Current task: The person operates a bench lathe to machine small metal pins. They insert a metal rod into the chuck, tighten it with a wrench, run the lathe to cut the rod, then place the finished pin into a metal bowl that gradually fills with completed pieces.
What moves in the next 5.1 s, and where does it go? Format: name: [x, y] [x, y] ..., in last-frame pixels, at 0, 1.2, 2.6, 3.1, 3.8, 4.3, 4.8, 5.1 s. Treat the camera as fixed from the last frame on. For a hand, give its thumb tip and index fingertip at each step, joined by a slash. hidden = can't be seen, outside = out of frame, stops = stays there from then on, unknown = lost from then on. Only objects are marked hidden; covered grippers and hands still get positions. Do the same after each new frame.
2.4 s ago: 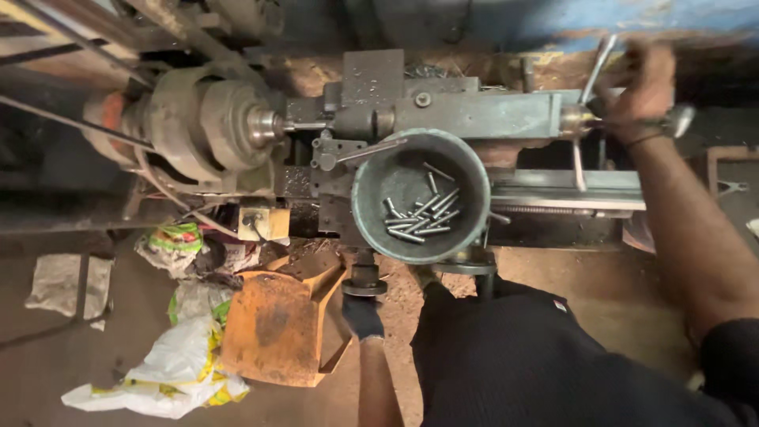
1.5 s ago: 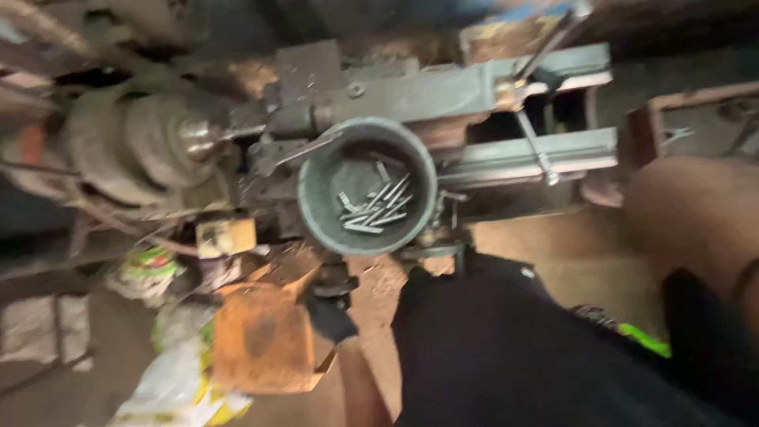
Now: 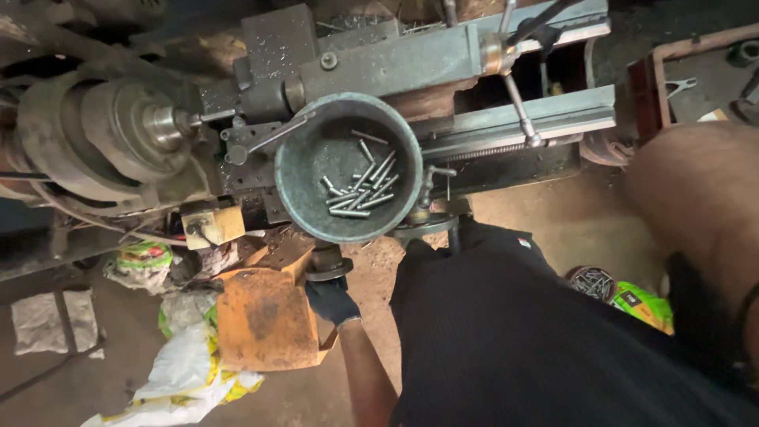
left hand: [304, 276]/[306, 267] [366, 170]/[370, 159] [225, 115]/[230, 102] [218, 120]/[229, 109] [236, 194]/[228, 187] [309, 268]/[342, 270] [332, 272]/[334, 265] [340, 268]/[327, 261]
right hand: [742, 179]/[755, 167] [575, 105]/[584, 92] [521, 63]/[514, 51] [562, 49]/[536, 79] [518, 86]/[503, 99] [520, 85]/[510, 118] stops

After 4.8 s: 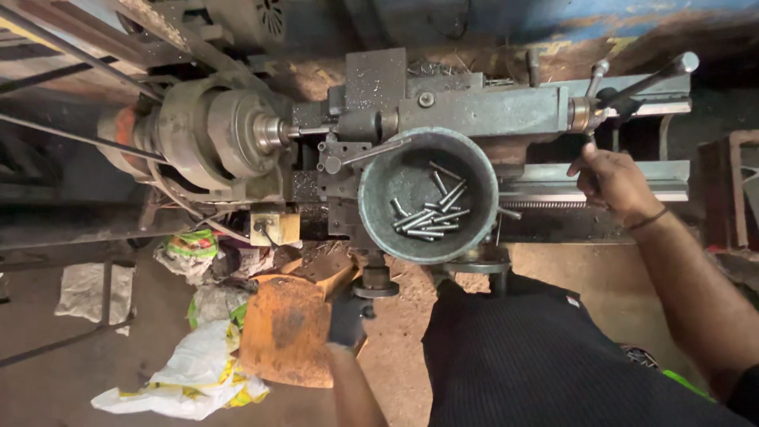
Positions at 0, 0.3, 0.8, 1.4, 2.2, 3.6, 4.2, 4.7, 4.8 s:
left hand: [369, 291]/[371, 285] [380, 288]/[367, 280] [380, 288]/[350, 285] [351, 282]/[343, 282] [416, 206]/[419, 199] [312, 135]/[322, 125] [302, 150]/[303, 134] [353, 283]/[367, 297] [371, 293]/[377, 304]
right hand: [590, 145]/[573, 175] [588, 147]/[572, 175] [579, 156]/[573, 179] [569, 105]/[590, 91] [589, 112]/[580, 88] [577, 134]/[580, 129] [593, 151]/[582, 150] [587, 150]/[570, 167] [587, 150]/[572, 166]

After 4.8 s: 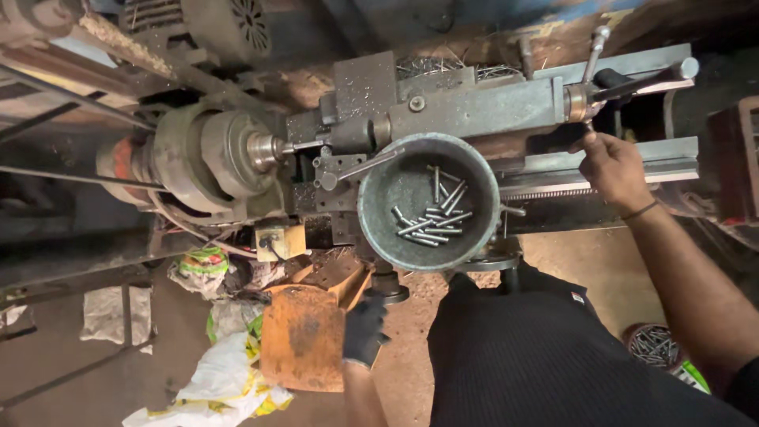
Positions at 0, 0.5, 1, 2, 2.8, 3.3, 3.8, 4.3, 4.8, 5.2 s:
small steel pin: hidden hidden hidden hidden hidden [353, 164] [316, 142] [317, 143] [306, 142] [306, 142]
left hand: [382, 297]/[390, 307] [372, 298]/[376, 291] [404, 294]/[366, 292] [362, 296]/[367, 297] [429, 194]/[429, 191] [368, 170]/[366, 146] [306, 145]/[310, 137] [303, 149]/[313, 141] [298, 181]/[291, 166] [366, 293]/[376, 294]
right hand: [589, 135]/[574, 153] [591, 132]/[576, 151] [591, 134]/[577, 152] [565, 84]/[581, 82] [587, 87]/[575, 66] [577, 98]/[572, 78] [574, 106]/[573, 77] [667, 109]/[638, 159] [589, 118]/[568, 144] [595, 122]/[575, 155]

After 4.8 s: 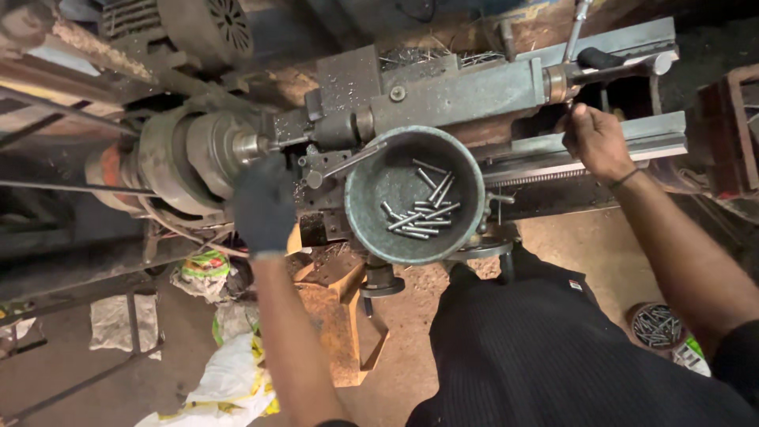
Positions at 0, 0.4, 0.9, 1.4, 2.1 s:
left hand: [287, 180]/[280, 165] [364, 288]/[374, 288] [379, 284]/[374, 274] [411, 286]/[357, 291] [371, 287]/[363, 268]

